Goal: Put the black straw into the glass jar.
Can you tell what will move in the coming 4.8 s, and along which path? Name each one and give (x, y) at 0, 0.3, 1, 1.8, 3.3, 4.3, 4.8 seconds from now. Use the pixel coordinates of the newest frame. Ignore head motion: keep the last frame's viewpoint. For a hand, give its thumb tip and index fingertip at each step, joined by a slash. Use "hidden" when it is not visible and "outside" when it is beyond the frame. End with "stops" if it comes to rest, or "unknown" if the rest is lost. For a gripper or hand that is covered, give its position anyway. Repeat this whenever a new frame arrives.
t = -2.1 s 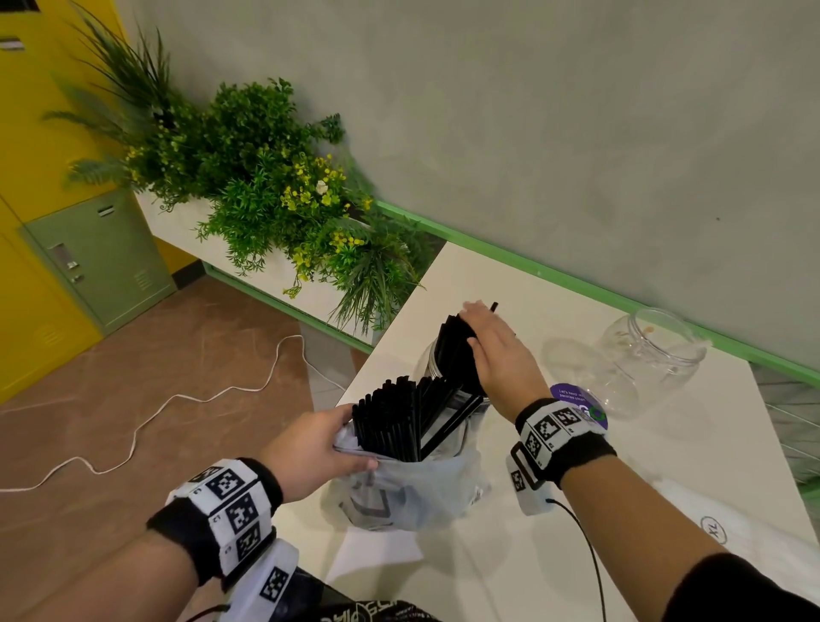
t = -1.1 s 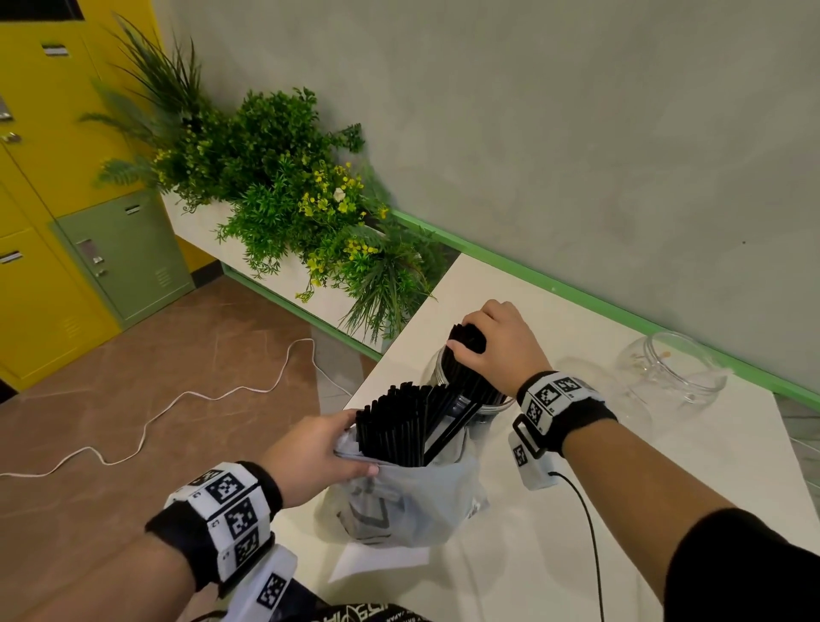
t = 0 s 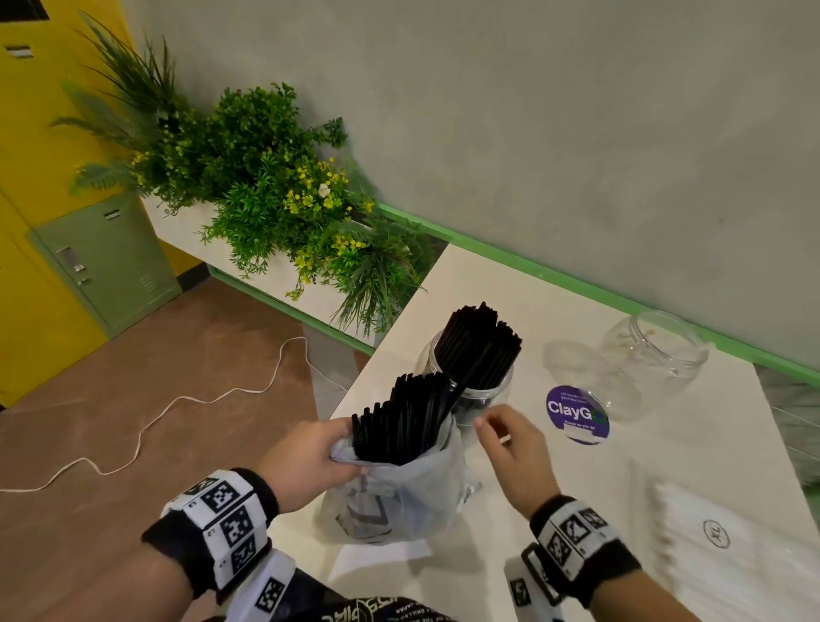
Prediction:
translucent plastic bag: (400, 492) (401, 506) (414, 477) (408, 495) (429, 484) (422, 479) (421, 482)
bundle of black straws: hidden hidden hidden (450, 429) (542, 310) (502, 347) hidden
left hand: (363, 466)/(371, 445) (375, 482)/(391, 457) (393, 483)/(393, 433) (390, 467)/(389, 423) (391, 468)/(387, 415) (383, 464)/(380, 419) (383, 467)/(373, 415)
right hand: (477, 421)/(477, 431) (438, 453)/(429, 453) (467, 456)/(482, 409) (417, 425)/(432, 420) (571, 267)/(634, 222) (494, 338)/(517, 283) (514, 340)/(507, 317)

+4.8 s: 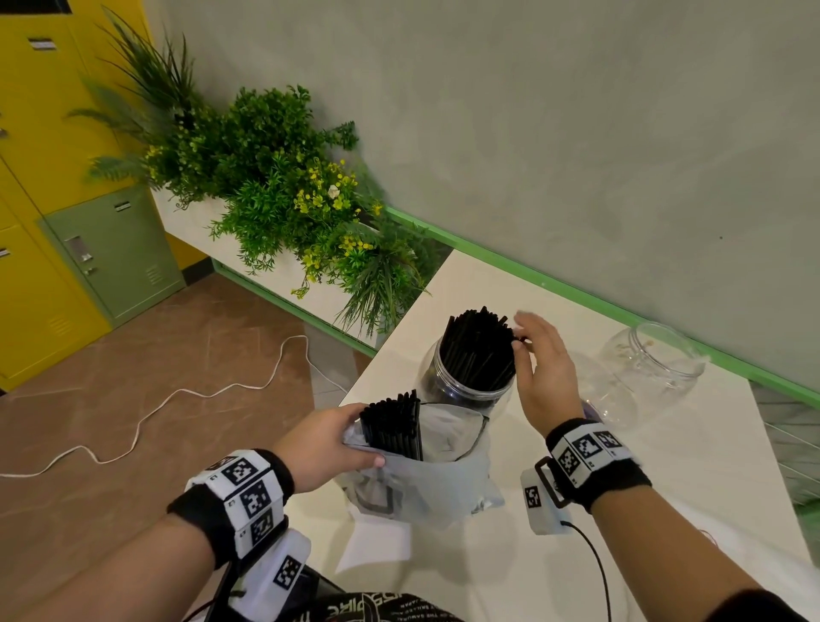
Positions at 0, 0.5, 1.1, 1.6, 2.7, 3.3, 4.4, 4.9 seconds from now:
bundle of black straws: hidden hidden hidden hidden hidden (416, 426) (556, 309) (531, 313)
left hand: (387, 460)/(377, 411) (385, 457)/(385, 414) (385, 458)/(379, 413) (384, 457)/(383, 415) (381, 454)/(382, 413) (382, 461)/(394, 430) (387, 455)/(384, 421) (386, 456)/(386, 420)
right hand: (517, 344)/(511, 321) (447, 346)/(464, 313) (484, 361)/(479, 340) (467, 352)/(485, 298) (450, 307)/(460, 305) (397, 464)/(412, 389) (597, 239)/(618, 234) (559, 259)/(579, 246)

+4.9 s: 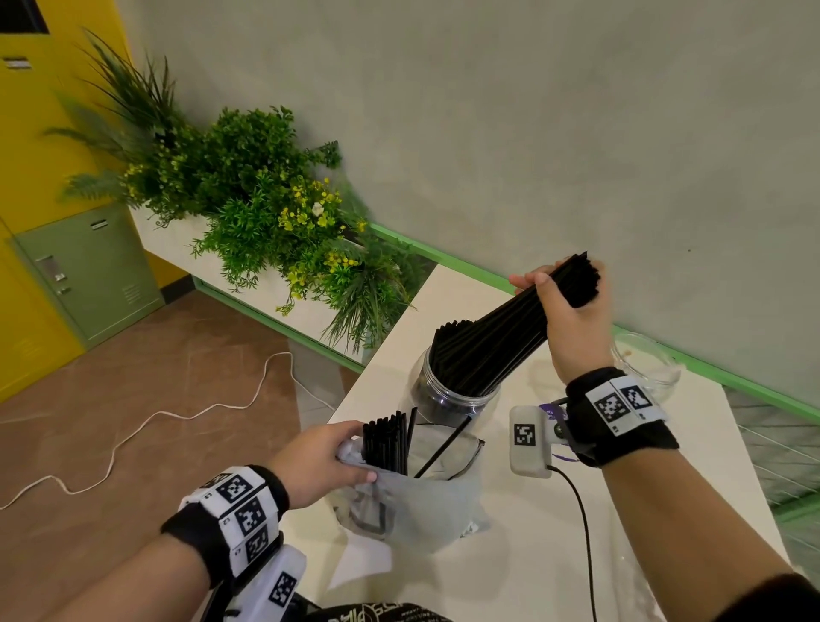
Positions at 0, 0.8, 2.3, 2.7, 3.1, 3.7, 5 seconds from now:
bundle of black straws: (387, 444) (384, 443) (380, 443) (380, 442) (378, 438) (378, 440) (447, 460)
left hand: (376, 475)/(375, 437) (375, 474)/(372, 439) (373, 473)/(372, 443) (374, 473)/(370, 446) (370, 470)/(374, 436) (370, 470)/(365, 446) (385, 493)/(405, 460)
right hand: (540, 275)/(557, 263) (521, 344)/(522, 332) (475, 365)/(481, 324) (449, 374)/(458, 318) (433, 359)/(446, 326) (431, 335)/(443, 325) (424, 449)/(429, 444)

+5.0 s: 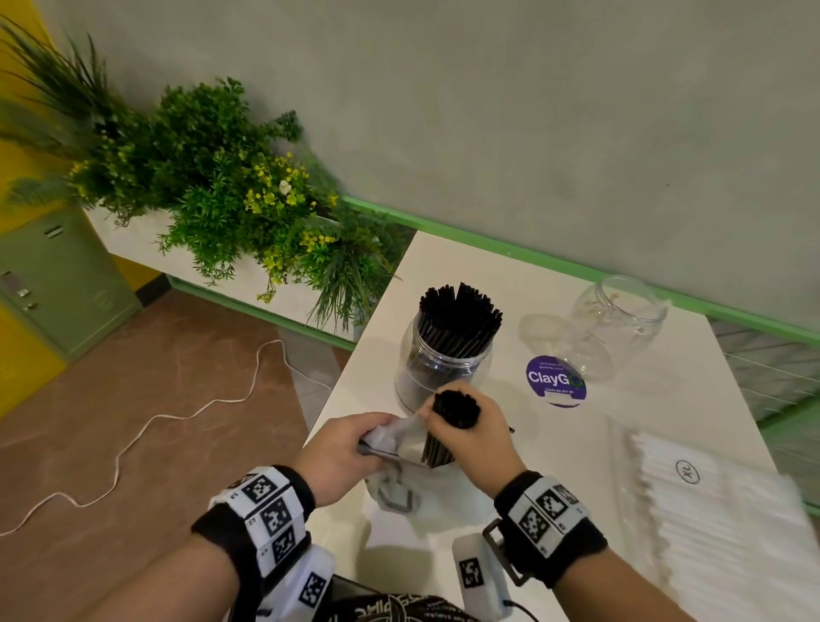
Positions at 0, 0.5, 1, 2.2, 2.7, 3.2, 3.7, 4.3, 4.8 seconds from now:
translucent plastic bag: (410, 468) (428, 486) (464, 512) (453, 506) (445, 506) (448, 493) (473, 492) (494, 481) (491, 473)
bundle of black straws: (448, 423) (482, 444) (507, 451) (526, 484) (524, 478) (517, 455) (502, 455) (522, 462) (522, 474)
left hand: (392, 463)/(406, 429) (397, 484)/(437, 455) (439, 532)/(441, 499) (415, 531)/(399, 479) (386, 509)/(379, 482) (405, 482)/(381, 456) (433, 456)/(442, 454) (452, 444)/(463, 445) (437, 441)/(455, 447)
right hand: (424, 415)/(429, 410) (455, 448)/(462, 441) (480, 458)/(483, 451) (501, 497)/(502, 490) (496, 496)/(498, 490) (489, 477)/(489, 474) (485, 484)/(480, 470) (501, 490)/(489, 460) (505, 500)/(496, 475)

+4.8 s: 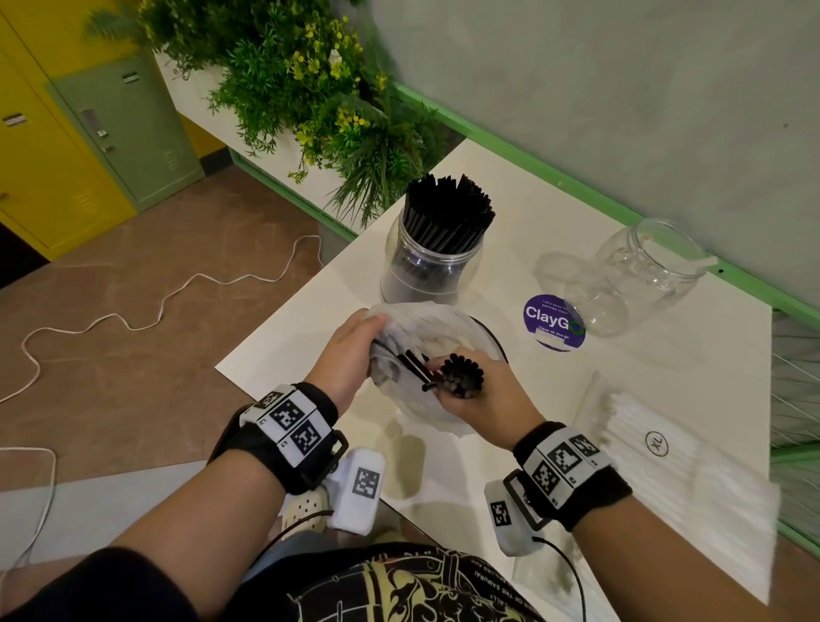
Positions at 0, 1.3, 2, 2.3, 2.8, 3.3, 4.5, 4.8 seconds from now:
translucent plastic bag: (423, 362) (431, 378) (432, 372) (430, 373) (430, 383) (417, 392) (399, 366) (399, 366)
bundle of black straws: (457, 376) (459, 338) (485, 352) (486, 353) (495, 363) (507, 353) (481, 170) (475, 200)
left hand: (379, 318)/(394, 327) (423, 330)/(403, 332) (384, 344)/(386, 323) (387, 349)/(395, 330) (437, 415)/(449, 384) (405, 457)/(426, 425) (385, 254)/(413, 227) (423, 234)/(413, 188)
right hand: (432, 392)/(433, 370) (438, 368)/(447, 353) (457, 341)/(478, 315) (462, 345)/(474, 333) (474, 350)/(481, 342) (481, 352)/(481, 347) (440, 179)/(466, 166) (456, 227)/(509, 187)

